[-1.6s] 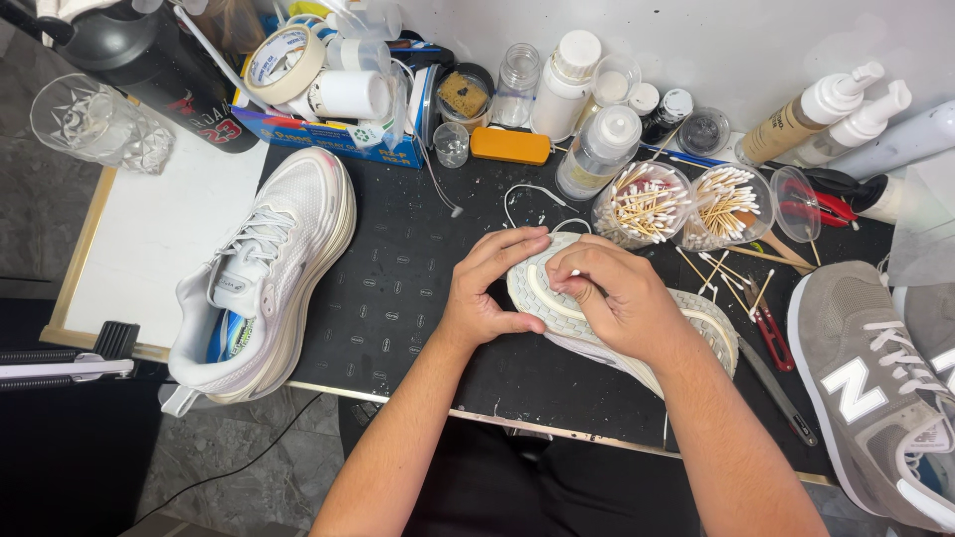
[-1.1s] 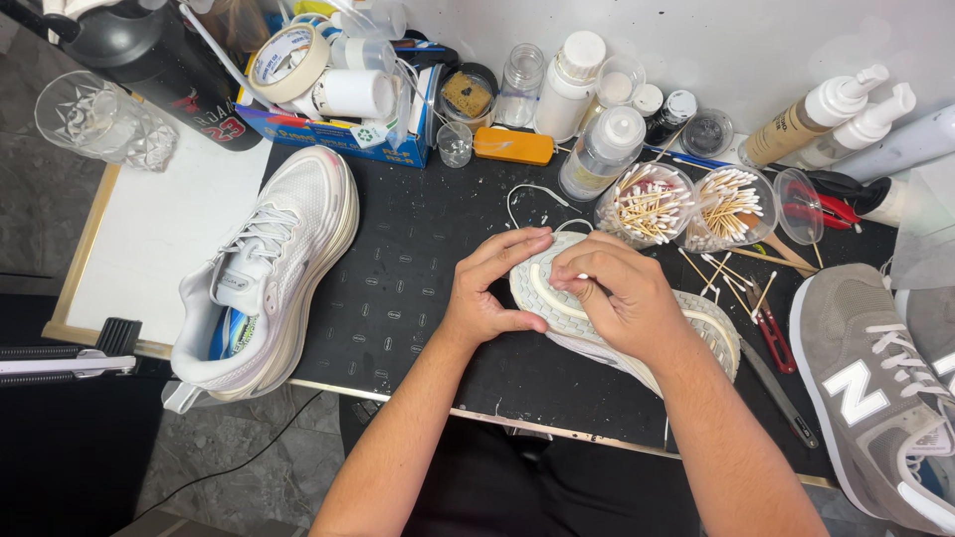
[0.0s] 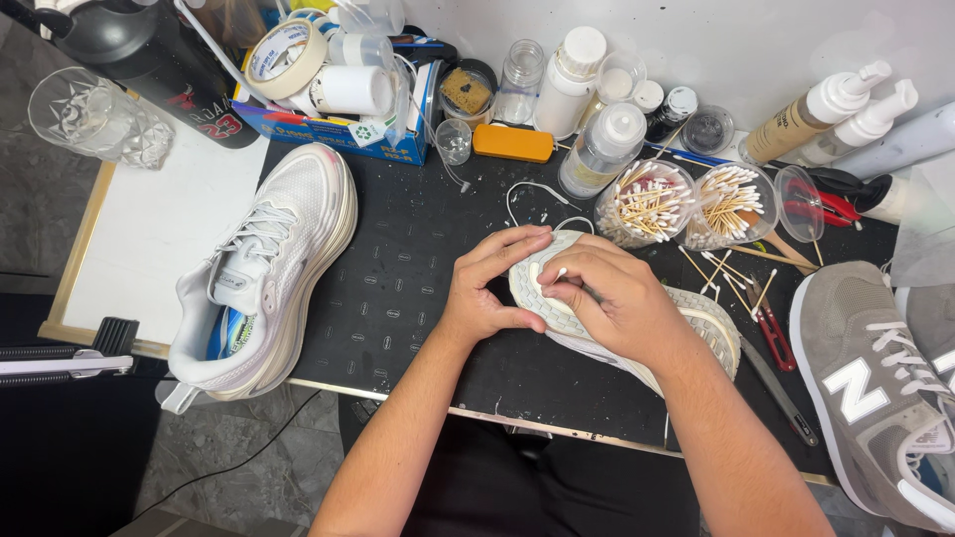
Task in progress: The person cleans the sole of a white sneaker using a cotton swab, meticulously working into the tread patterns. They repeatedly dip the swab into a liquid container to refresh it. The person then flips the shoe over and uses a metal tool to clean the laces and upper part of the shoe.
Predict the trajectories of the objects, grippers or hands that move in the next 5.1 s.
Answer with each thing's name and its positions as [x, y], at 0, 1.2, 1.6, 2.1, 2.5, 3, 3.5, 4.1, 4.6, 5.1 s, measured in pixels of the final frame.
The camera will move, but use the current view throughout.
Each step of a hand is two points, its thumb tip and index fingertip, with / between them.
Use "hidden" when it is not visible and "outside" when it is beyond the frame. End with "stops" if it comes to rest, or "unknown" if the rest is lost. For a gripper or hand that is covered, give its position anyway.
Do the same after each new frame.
white sneaker with gray treaded sole: [621, 315] [621, 315] [621, 315] [622, 314] [621, 314] [615, 329] [655, 342] [655, 348] [631, 346] [633, 350]
wooden cotton swab: [557, 277] [577, 280] [574, 280] [571, 284] [591, 270] [742, 281] [626, 340] [606, 359] [714, 232] hidden
left hand: [548, 333]/[545, 236] [543, 335]/[545, 238] [544, 334]/[544, 238] [545, 335]/[545, 239] [547, 333]/[545, 241] [574, 367]/[546, 257] [615, 390]/[577, 262] [610, 393]/[581, 269] [581, 405]/[552, 274] [576, 408]/[554, 278]
right hand: [557, 286]/[552, 276] [569, 287]/[566, 283] [569, 288]/[566, 284] [568, 289]/[561, 287] [577, 280]/[577, 270] [731, 281]/[774, 272] [602, 343]/[610, 334] [599, 358]/[596, 356] [712, 237]/[718, 221] [724, 226]/[741, 191]

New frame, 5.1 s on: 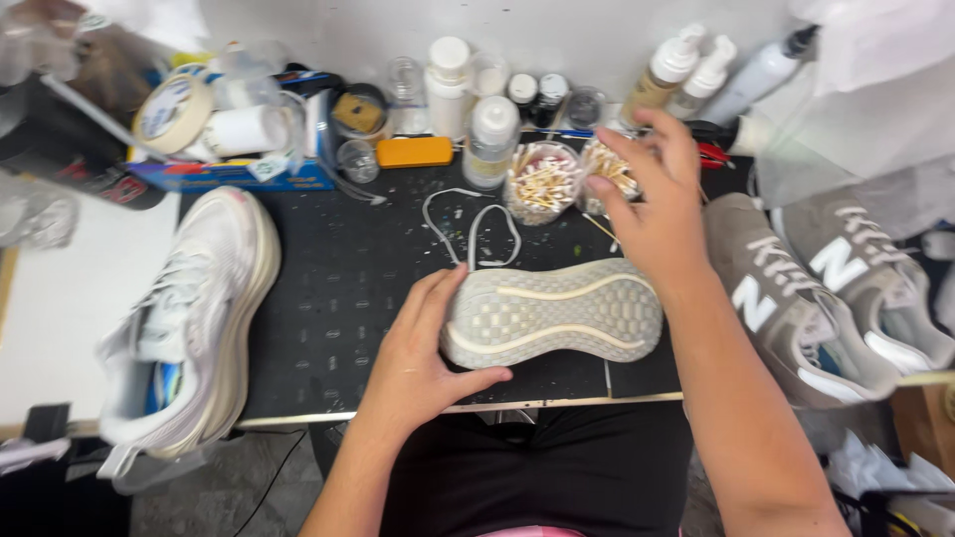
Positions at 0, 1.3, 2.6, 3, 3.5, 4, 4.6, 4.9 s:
wooden cotton swab: hidden [653, 205] [584, 136] [588, 135] [583, 136] [585, 132] [582, 125] [559, 125]
left hand: [509, 379]/[464, 263] [490, 388]/[454, 276] [504, 123]/[497, 95] [502, 125]/[494, 93] [508, 119]/[498, 90] [513, 121]/[503, 92] [509, 112]/[498, 79] [425, 207]/[444, 214]
right hand: [601, 185]/[604, 151] [670, 207]/[680, 209] [574, 136]/[593, 137] [578, 134]/[596, 135] [575, 138]/[594, 138] [574, 135]/[595, 135] [573, 125]/[578, 125] [550, 129]/[555, 124]

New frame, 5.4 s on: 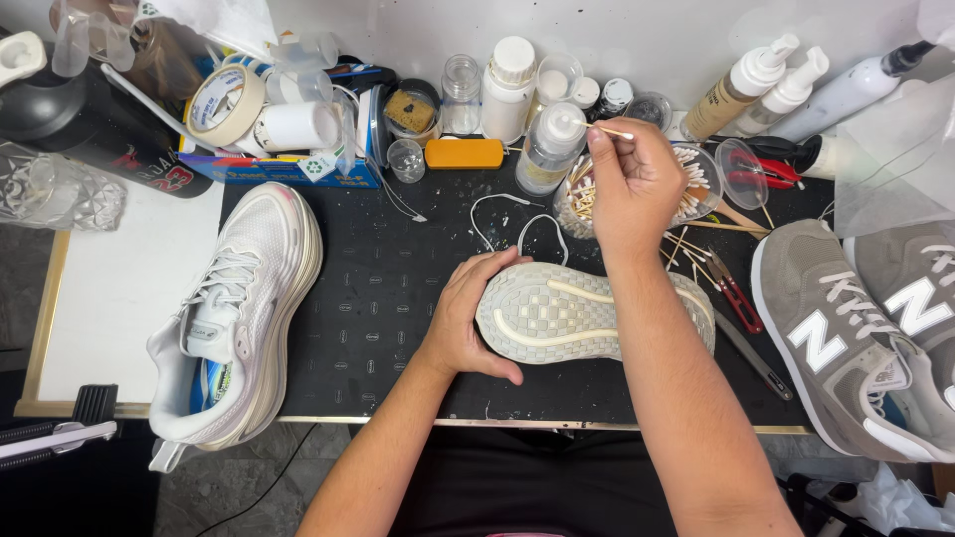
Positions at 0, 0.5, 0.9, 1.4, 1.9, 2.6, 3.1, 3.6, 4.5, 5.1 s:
wooden cotton swab: [604, 130] [603, 190] [562, 281] [542, 279] [542, 277] [548, 278] [550, 276] [544, 284] [610, 145] [554, 283]
right hand: [595, 131]/[598, 130] [589, 194]/[593, 190] [558, 293]/[559, 279] [542, 291]/[536, 272] [540, 287]/[538, 271] [542, 287]/[545, 276] [544, 284]/[544, 273] [539, 293]/[539, 283] [589, 160]/[601, 156] [539, 292]/[545, 285]

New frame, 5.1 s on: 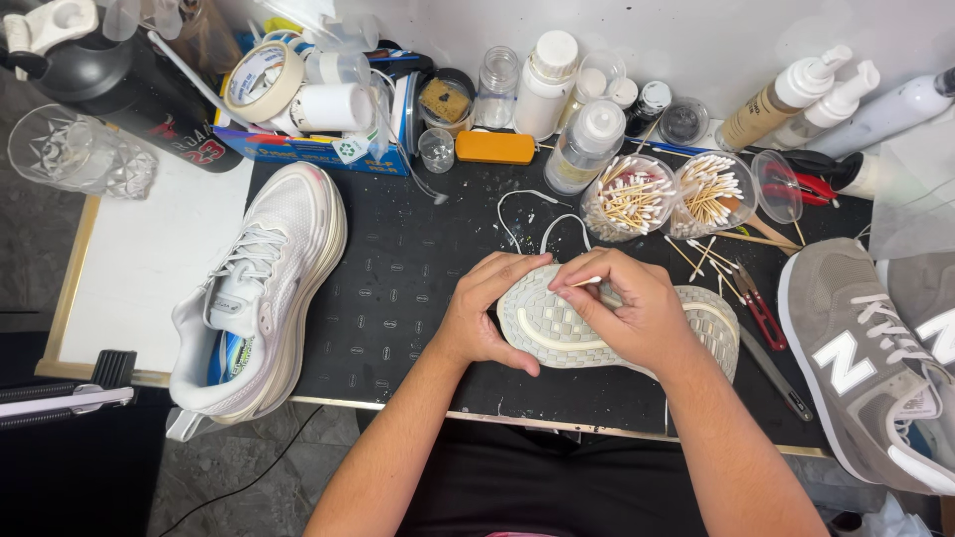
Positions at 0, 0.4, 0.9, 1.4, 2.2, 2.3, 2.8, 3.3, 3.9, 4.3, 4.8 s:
wooden cotton swab: [580, 283] [580, 279] [581, 282] [582, 289] [584, 284] [587, 279] [654, 144] [640, 129] [548, 281] stops
right hand: [564, 292]/[571, 285] [569, 287]/[574, 282] [569, 288]/[573, 285] [567, 293]/[575, 292] [573, 290]/[581, 290] [576, 286]/[583, 283] [635, 148]/[650, 146] [616, 139]/[633, 137] [537, 292]/[547, 279] [538, 291]/[543, 282] [539, 291]/[541, 285]

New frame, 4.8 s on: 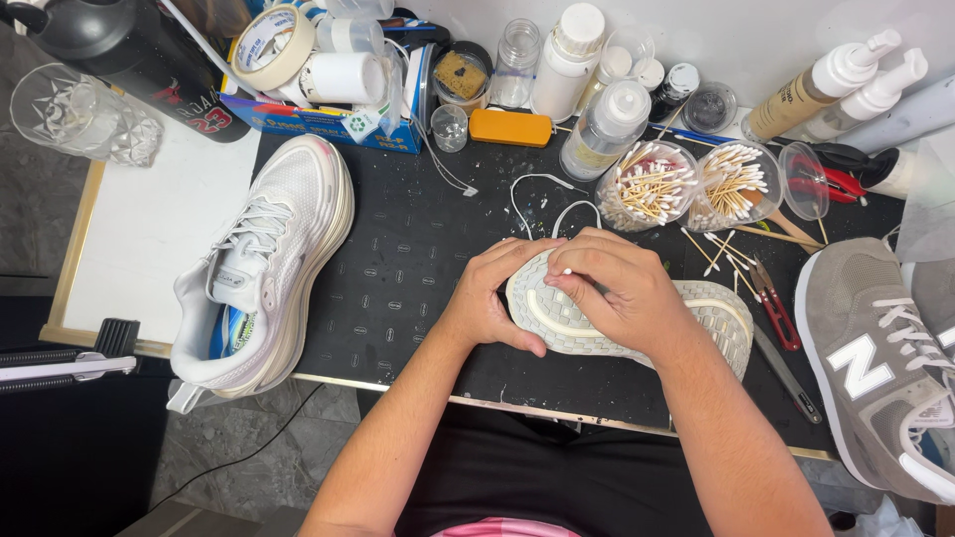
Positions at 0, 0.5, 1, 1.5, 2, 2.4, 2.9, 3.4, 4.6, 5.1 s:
wooden cotton swab: [564, 274] [565, 279] [573, 263] [569, 262] [562, 269] [560, 272] [562, 272] [566, 270] [601, 249] [583, 261]
right hand: [554, 279]/[557, 273] [555, 279]/[557, 275] [560, 281]/[556, 268] [563, 278]/[557, 273] [556, 280]/[552, 276] [556, 280]/[550, 278] [557, 276]/[551, 272] [567, 276]/[557, 276] [579, 264]/[576, 257] [570, 273]/[567, 267]

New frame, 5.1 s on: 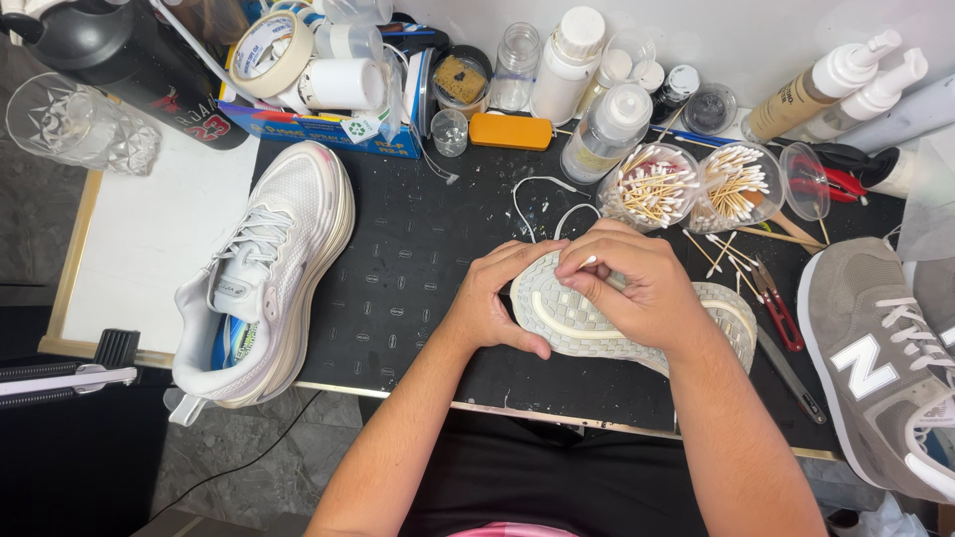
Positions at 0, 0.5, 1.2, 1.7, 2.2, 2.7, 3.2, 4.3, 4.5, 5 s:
wooden cotton swab: [583, 264] [684, 87] [566, 274] [552, 284] [549, 281] [560, 283] [550, 286] [551, 283] [550, 283] [593, 247]
left hand: [552, 365]/[562, 243] [552, 372]/[560, 248] [540, 368]/[556, 240] [539, 365]/[554, 239] [542, 357]/[552, 238] stops
right hand: [570, 277]/[568, 270] [657, 92]/[665, 85] [556, 294]/[552, 278] [551, 301]/[547, 287] [550, 292]/[547, 285] [557, 297]/[552, 295] [552, 291]/[545, 288] [551, 295]/[545, 292] [547, 294]/[546, 291] [575, 274]/[576, 263]

